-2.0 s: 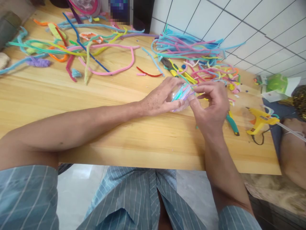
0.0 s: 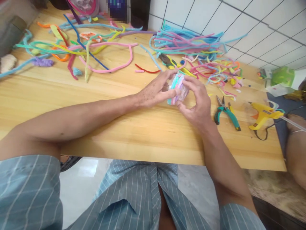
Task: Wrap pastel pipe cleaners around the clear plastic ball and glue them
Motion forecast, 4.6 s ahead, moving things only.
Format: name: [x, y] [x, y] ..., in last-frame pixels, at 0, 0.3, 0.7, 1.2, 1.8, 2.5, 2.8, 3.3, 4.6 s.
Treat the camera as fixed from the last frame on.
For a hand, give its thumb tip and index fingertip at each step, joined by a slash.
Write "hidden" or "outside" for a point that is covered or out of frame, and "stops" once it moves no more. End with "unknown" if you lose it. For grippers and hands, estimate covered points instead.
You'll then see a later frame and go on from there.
left hand: [179, 96]/[182, 73] [179, 101]/[181, 74] [178, 95]/[181, 75] [178, 95]/[180, 76] [178, 97]/[180, 75] [179, 89]/[178, 77] [178, 88]/[178, 78] [177, 85]/[176, 77] [176, 85]/[175, 76]
right hand: [174, 101]/[178, 83] [176, 102]/[180, 82] [176, 101]/[179, 82] [174, 102]/[182, 79] [173, 102]/[183, 76] [172, 104]/[186, 73] [172, 104]/[185, 73] [189, 95]/[192, 81] [182, 117]/[179, 106]

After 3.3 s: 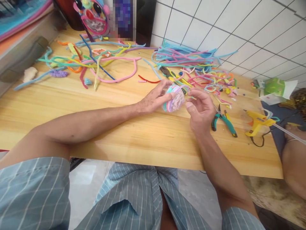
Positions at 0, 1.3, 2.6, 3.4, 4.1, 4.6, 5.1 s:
left hand: [176, 95]/[174, 88] [175, 95]/[174, 87] [174, 96]/[175, 87] [175, 98]/[175, 88] [177, 101]/[177, 90] stops
right hand: [185, 104]/[189, 92] [180, 123]/[178, 113] [200, 107]/[198, 112] [197, 109]/[198, 110] [182, 107]/[182, 102] [176, 111]/[175, 102] [176, 112]/[176, 102]

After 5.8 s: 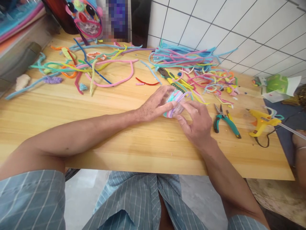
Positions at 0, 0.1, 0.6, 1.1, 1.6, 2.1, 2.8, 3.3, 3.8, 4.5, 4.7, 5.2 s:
right hand: [176, 115]/[178, 102] [176, 115]/[177, 103] [177, 114]/[179, 101] [196, 111]/[192, 107] [189, 123]/[183, 117] [189, 121]/[186, 117] [194, 121]/[190, 121] [189, 119]/[188, 120] [199, 112]/[201, 123] [188, 129]/[191, 136] [188, 132]/[187, 132] [242, 131]/[244, 135]

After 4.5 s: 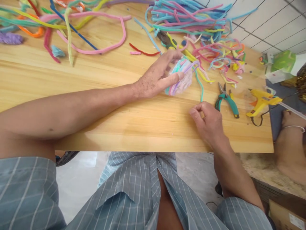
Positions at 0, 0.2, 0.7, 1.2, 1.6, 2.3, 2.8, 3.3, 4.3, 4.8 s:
yellow hot glue gun: [263, 100] [263, 100] [263, 100] [265, 98] [272, 107] [206, 141] [200, 140] [214, 128] [212, 117] [215, 121]
right hand: [190, 109]/[193, 115] [190, 112]/[189, 112] [244, 110]/[245, 114] [254, 94]/[258, 101] [255, 111]/[254, 114] [204, 144]/[199, 140] [201, 142]/[194, 139] [208, 131]/[207, 126] [209, 122]/[207, 118] [212, 124]/[210, 120]

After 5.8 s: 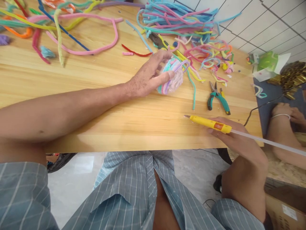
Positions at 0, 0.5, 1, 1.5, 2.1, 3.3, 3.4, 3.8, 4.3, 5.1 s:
yellow hot glue gun: [211, 124] [246, 102] [281, 94] [270, 75] [258, 86] [253, 87] [253, 87] [260, 83] stops
left hand: [172, 76]/[174, 60] [173, 77]/[174, 60] [169, 77]/[172, 61] [168, 75]/[170, 62] [165, 75]/[171, 57] [168, 76]/[167, 63] [169, 76]/[168, 62] [172, 78]/[172, 64] [171, 89]/[178, 68] [174, 90]/[180, 70]
right hand: [208, 128]/[209, 127] [231, 111]/[236, 116] [261, 101]/[259, 103] [255, 83]/[257, 83] [249, 89]/[250, 89] unknown

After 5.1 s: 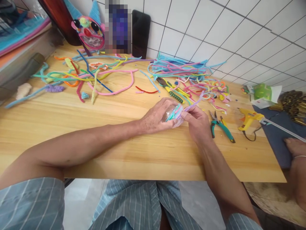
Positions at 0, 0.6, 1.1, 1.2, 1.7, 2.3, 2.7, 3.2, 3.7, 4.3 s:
left hand: [176, 122]/[180, 107] [178, 122]/[179, 107] [178, 122]/[180, 107] [177, 122]/[180, 107] [175, 122]/[179, 108] [175, 123]/[179, 109] [176, 123]/[179, 109] [175, 125]/[180, 110] [174, 127]/[181, 112] [174, 127]/[182, 113]
right hand: [178, 113]/[183, 113] [178, 113]/[183, 112] [179, 115]/[183, 112] [179, 115]/[183, 112] [182, 114]/[183, 112] [182, 112]/[184, 114] [186, 111]/[188, 116] [185, 107]/[187, 113] [191, 103]/[193, 108] [198, 96]/[199, 104]

